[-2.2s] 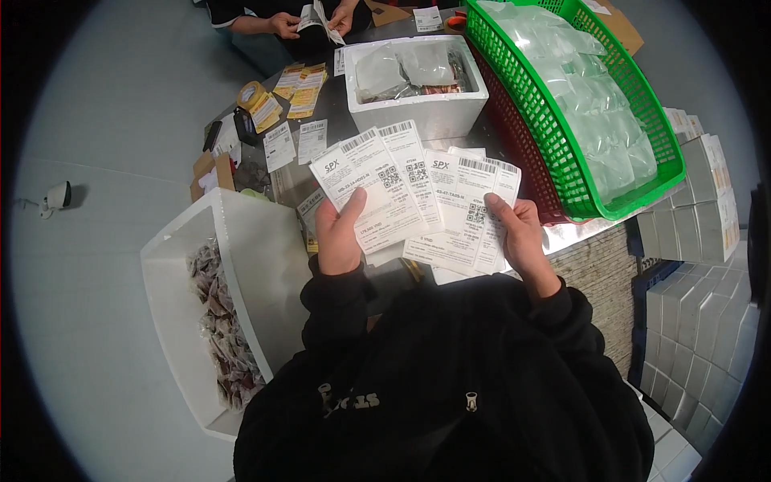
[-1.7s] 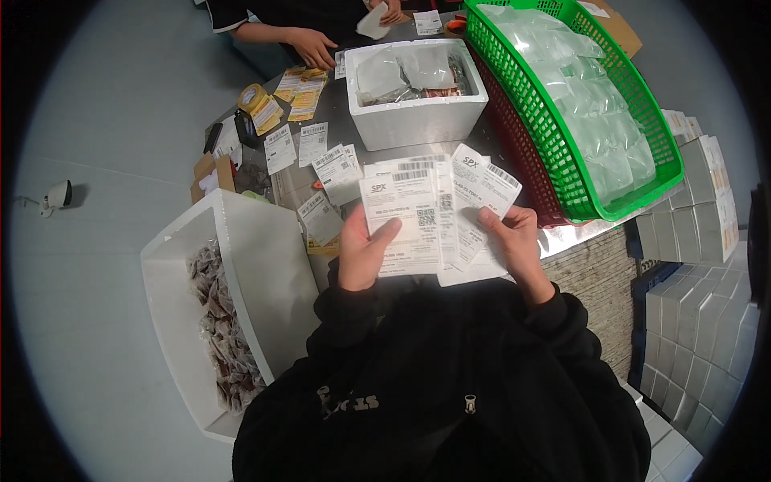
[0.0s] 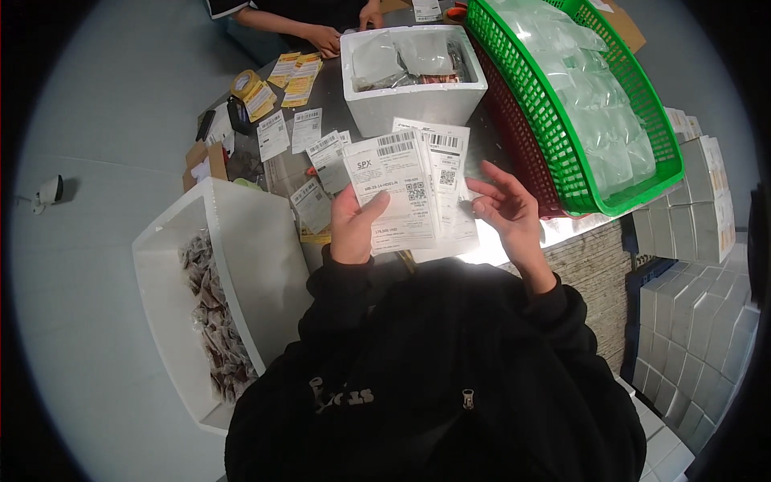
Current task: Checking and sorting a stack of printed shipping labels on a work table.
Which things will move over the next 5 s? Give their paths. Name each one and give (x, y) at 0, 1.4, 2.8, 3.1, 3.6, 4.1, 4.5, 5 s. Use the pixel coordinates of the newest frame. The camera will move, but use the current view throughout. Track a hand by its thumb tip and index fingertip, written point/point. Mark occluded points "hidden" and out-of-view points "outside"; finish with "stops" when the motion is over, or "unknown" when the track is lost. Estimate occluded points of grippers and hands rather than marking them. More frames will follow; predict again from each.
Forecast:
stack of SPX shipping labels: (410, 193) (412, 222) (388, 189) (380, 179) (362, 170) (407, 159) (430, 160) (440, 151)
single white shipping label: hidden hidden hidden hidden hidden (346, 167) (328, 149) (271, 142)
left hand: (386, 196)/(385, 174) (391, 235)/(387, 222) (367, 201)/(364, 195) (355, 189)/(357, 186) (339, 168)/(331, 181) (306, 161)/(316, 162) (294, 146)/(296, 149) (248, 145)/(238, 154)
right hand: (477, 205)/(484, 165) (460, 211)/(460, 183) (414, 188)/(416, 193) (409, 179)/(404, 180) (388, 169)/(383, 170) (418, 151)/(408, 152) (443, 147)/(428, 146) (461, 138)/(446, 136)

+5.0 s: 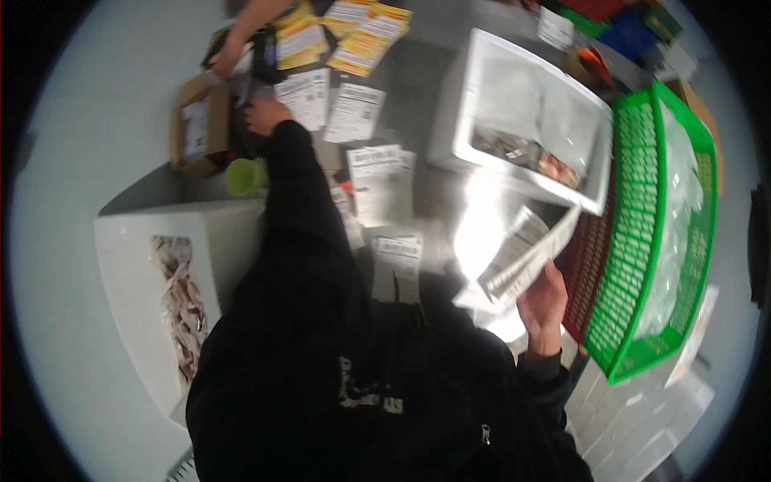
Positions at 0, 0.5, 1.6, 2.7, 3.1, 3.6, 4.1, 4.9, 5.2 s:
stack of SPX shipping labels: (524, 261) (572, 279) (524, 321) (508, 310) (512, 314) (519, 315) (512, 280) (523, 279) (525, 292)
single white shipping label: hidden (512, 293) (332, 233) (449, 305) (398, 267) (405, 270) stops
white barcode shipping label: (347, 217) (347, 217) (347, 217) (447, 307) (398, 271) hidden hidden hidden hidden
small pile of white shipping labels: (381, 184) (381, 184) (381, 184) (381, 184) (381, 184) (393, 168) (393, 169) (328, 70) (364, 73)
left hand: (273, 95)/(256, 104) (495, 285)/(501, 262) (347, 244)/(339, 242) (436, 325)/(432, 298) (406, 270)/(387, 260) (379, 182)/(376, 182) (374, 200)/(374, 191) (343, 93)/(338, 88) (371, 90)/(364, 92)
right hand: (553, 266)/(538, 247) (573, 298)/(563, 285) (541, 344)/(536, 324) (526, 337)/(521, 321) (522, 337)/(520, 330) (528, 333)/(529, 323) (526, 299)/(526, 286) (533, 295)/(529, 266) (539, 306)/(534, 273)

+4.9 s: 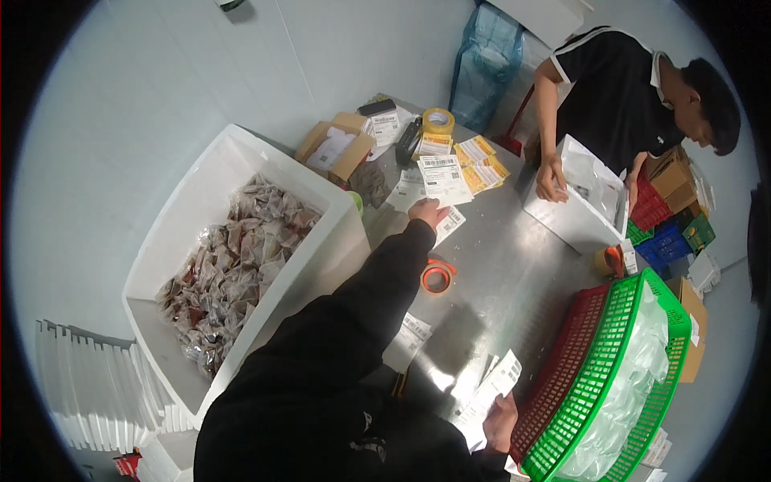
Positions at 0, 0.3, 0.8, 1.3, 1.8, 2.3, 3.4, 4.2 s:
stack of SPX shipping labels: (492, 392) (489, 404) (486, 401) (430, 341) (396, 173) (412, 189) stops
small pile of white shipping labels: (445, 180) (460, 195) (466, 186) (466, 186) (466, 186) hidden hidden hidden
stack of wide-barcode shipping labels: (406, 343) (406, 343) (406, 343) (406, 343) (406, 343) hidden (408, 344) (407, 383)
left hand: (439, 200)/(436, 195) (454, 210)/(448, 208) (469, 224)/(463, 232) (411, 356)/(407, 339) (353, 403)/(354, 397) (338, 396)/(342, 391) (360, 379)/(360, 375) (390, 352)/(398, 340)
right hand: (497, 401)/(502, 379) (498, 412)/(503, 389) (494, 410)/(501, 388) (434, 367)/(443, 344) (402, 185)/(402, 175) (396, 186)/(398, 181) (415, 344)/(424, 344) (439, 386)/(442, 371)

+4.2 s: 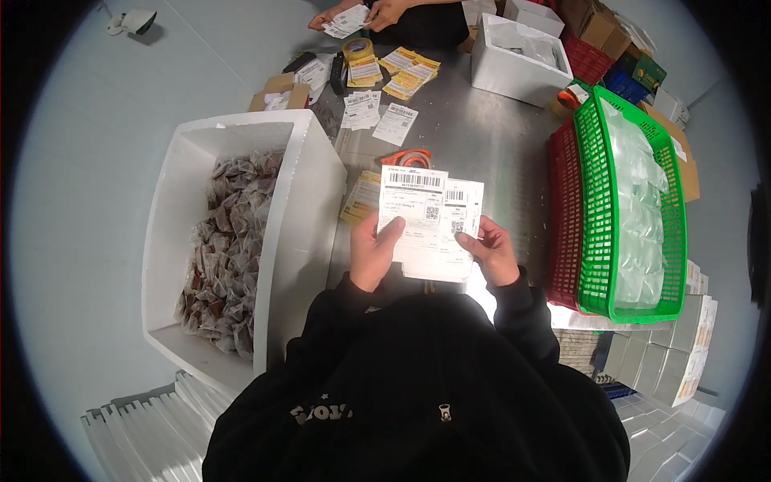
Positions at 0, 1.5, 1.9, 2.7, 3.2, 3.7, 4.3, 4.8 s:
stack of wide-barcode shipping labels: (428, 224) (472, 243) (476, 246) (521, 263) (504, 264) (559, 266) (527, 263) (530, 263)
left hand: (402, 223)/(405, 212) (450, 246)/(441, 219) (446, 239)/(447, 234) (384, 144)/(364, 127) (478, 246)/(484, 248) (471, 233)/(477, 224) (489, 241)/(488, 228) (457, 201)/(455, 181)
right hand: (461, 237)/(457, 224) (480, 244)/(473, 234) (487, 245)/(479, 236) (536, 263)/(532, 251) (515, 270)/(510, 257) (569, 283)/(565, 262) (532, 278)/(534, 258) (536, 270)/(530, 255)

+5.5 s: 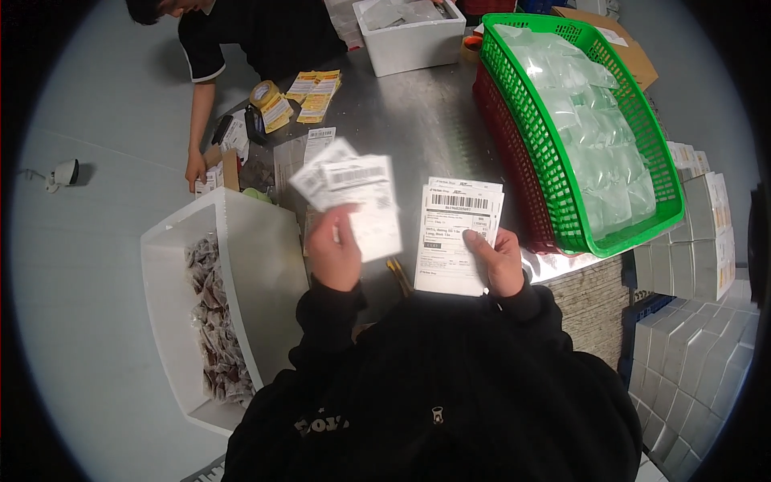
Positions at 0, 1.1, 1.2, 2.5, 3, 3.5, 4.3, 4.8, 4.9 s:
stack of wide-barcode shipping labels: (458, 236) (455, 234) (454, 234) (446, 228) (427, 231) (426, 233) (416, 264) (404, 238) (409, 240)
left hand: (362, 222)/(366, 216) (353, 219)/(354, 220) (336, 213)/(339, 211) (375, 228)/(378, 220) (400, 239)/(399, 241) (384, 245)/(338, 207) (407, 258)/(412, 238) (396, 243)/(385, 223) (399, 244)/(392, 225)
right hand: (470, 234)/(458, 228) (469, 231)/(457, 226) (469, 230)/(458, 225) (467, 225)/(454, 223) (461, 224)/(447, 225) (460, 220)/(448, 227) (425, 236)/(421, 212) (419, 244)/(412, 220) (424, 241)/(417, 220)

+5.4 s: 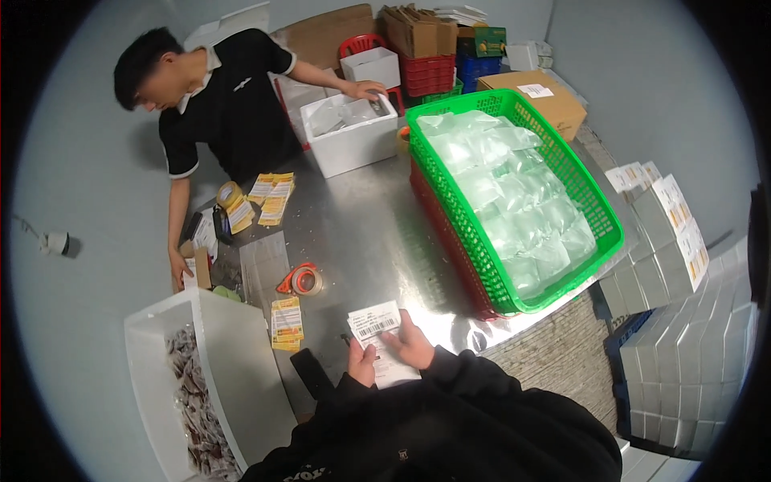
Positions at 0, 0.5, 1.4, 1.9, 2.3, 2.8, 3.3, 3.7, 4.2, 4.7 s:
stack of SPX shipping labels: hidden hidden hidden hidden hidden (285, 231) (285, 231) (349, 233) (363, 247) (389, 347)
stack of wide-barcode shipping labels: (383, 342) (430, 369) (294, 270) (277, 275) (270, 274) stops
left hand: (371, 347)/(366, 330) (421, 368)/(419, 348) (288, 286)/(291, 285) (278, 280)/(278, 283) (265, 275)/(259, 279) (455, 396)/(461, 386) (427, 321)/(425, 317) (348, 236)/(326, 231) (357, 256)/(354, 237) (394, 342)/(387, 317)
right hand: (384, 336)/(391, 311) (438, 343)/(437, 331) (371, 309)/(385, 280) (432, 322)/(438, 308) (455, 341)/(459, 327) (489, 376)/(496, 362) (502, 384)/(509, 373) (492, 394)/(501, 382) (470, 381)/(480, 363) (414, 354)/(411, 341)

